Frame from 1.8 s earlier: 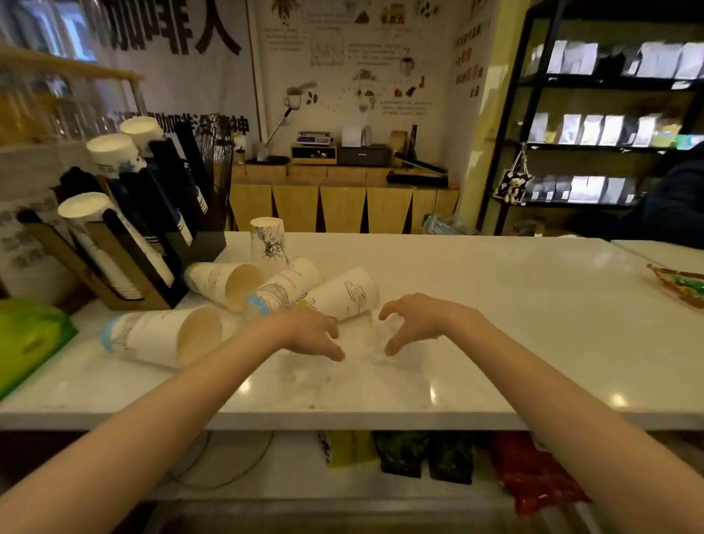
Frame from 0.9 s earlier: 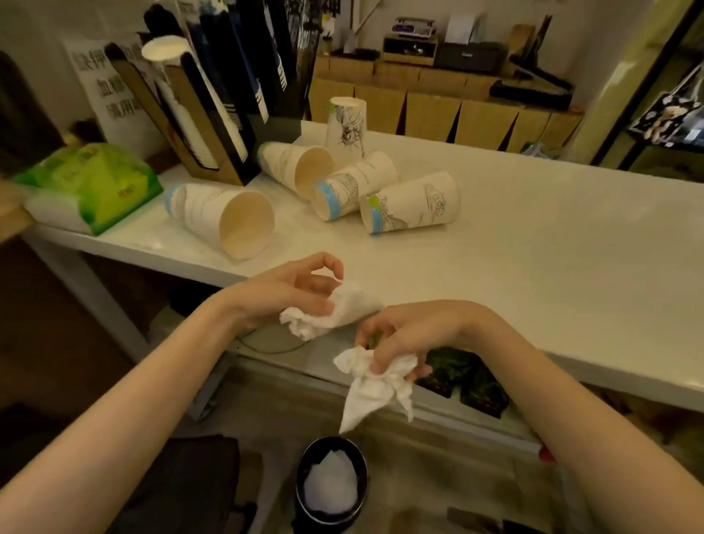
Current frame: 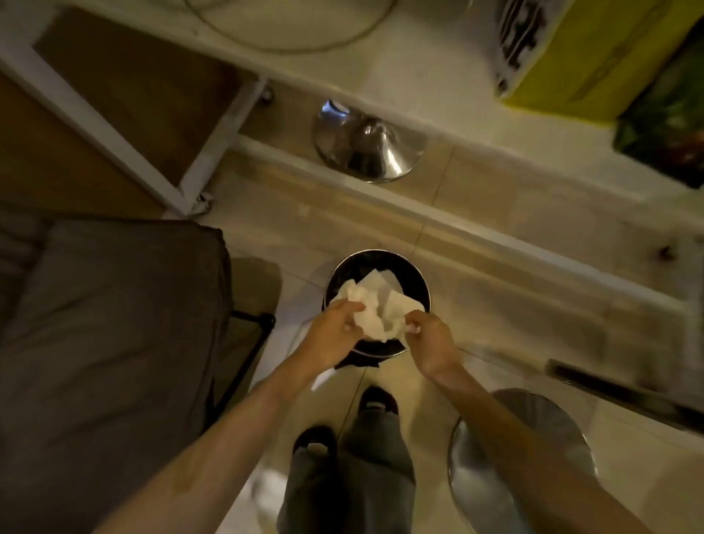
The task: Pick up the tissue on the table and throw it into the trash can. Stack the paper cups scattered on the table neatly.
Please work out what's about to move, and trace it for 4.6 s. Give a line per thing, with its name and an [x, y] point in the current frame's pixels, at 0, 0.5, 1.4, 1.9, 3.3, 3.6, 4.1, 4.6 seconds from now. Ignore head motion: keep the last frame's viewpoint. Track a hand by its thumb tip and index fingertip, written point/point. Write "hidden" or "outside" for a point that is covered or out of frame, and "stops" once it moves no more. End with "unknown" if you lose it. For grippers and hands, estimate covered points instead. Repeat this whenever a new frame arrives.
right hand: [413, 333]/[403, 325] [395, 333]/[399, 298] unknown

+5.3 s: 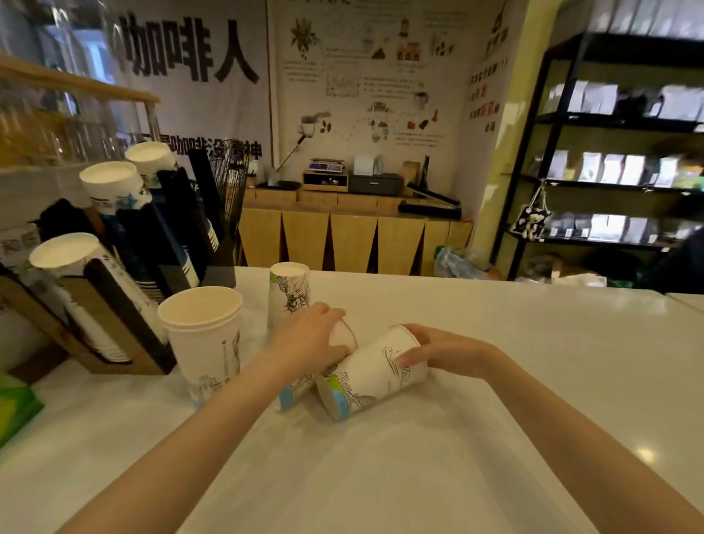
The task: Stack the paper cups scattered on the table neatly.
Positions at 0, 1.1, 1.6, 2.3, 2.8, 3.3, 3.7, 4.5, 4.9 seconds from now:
white paper cup with blue base: [205, 345] [205, 345] [198, 359] [201, 360] [261, 267] [314, 192] [294, 245] [295, 291] [308, 288]
white paper cup with blue base: [316, 361] [198, 213] [199, 294] hidden hidden hidden hidden hidden hidden
white paper cup with blue and green base: [372, 372] [343, 213] [209, 208] [190, 291] hidden hidden hidden hidden hidden
white paper cup with black drawing: [289, 295] [289, 295] [289, 295] [289, 295] [289, 295] [289, 295] [289, 295] [296, 347] [300, 337]
left hand: [352, 345]/[346, 304] [225, 221]/[142, 148] [214, 307]/[162, 258] [216, 313]/[194, 286] [205, 222]/[213, 226] [281, 240]/[274, 224] [284, 299]/[279, 311] [305, 356]/[268, 311] [304, 354]/[278, 307]
right hand: [394, 365]/[387, 333] [386, 181]/[358, 183] [234, 180]/[269, 161] [184, 303]/[206, 255] [264, 302]/[280, 268] [314, 170]/[352, 134] [278, 229]/[304, 188] [280, 273]/[302, 240] [308, 260]/[328, 238]

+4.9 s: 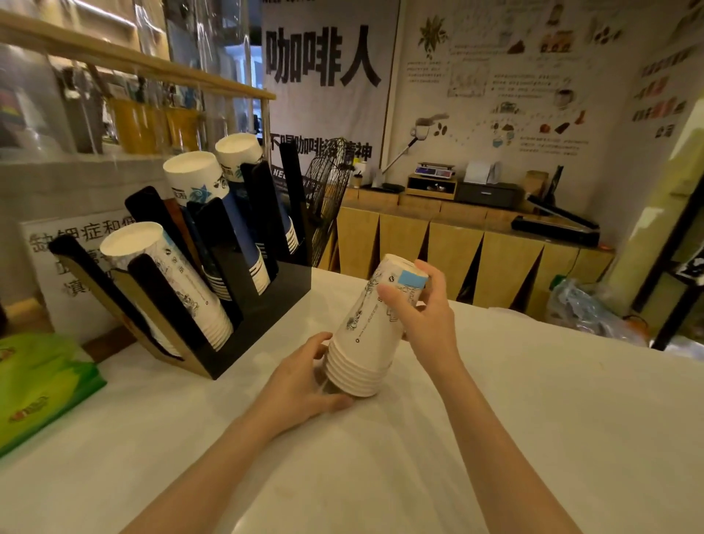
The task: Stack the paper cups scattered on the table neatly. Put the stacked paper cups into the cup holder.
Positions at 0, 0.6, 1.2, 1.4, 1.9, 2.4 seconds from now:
white paper cup with blue base: [377, 319] [361, 276] [180, 143] [98, 135] [84, 225] [105, 213]
white paper cup with black drawing: [351, 386] [275, 279] outside hidden hidden hidden
left hand: [357, 401]/[340, 332] [327, 319]/[279, 218] [152, 241]/[136, 146] [138, 245]/[119, 156] [134, 246]/[113, 194] [150, 204]/[118, 136]
right hand: [382, 287]/[414, 260] [388, 261]/[373, 274] [215, 106]/[284, 94] [93, 94]/[171, 40] [64, 212]/[100, 171] [94, 213]/[150, 153]

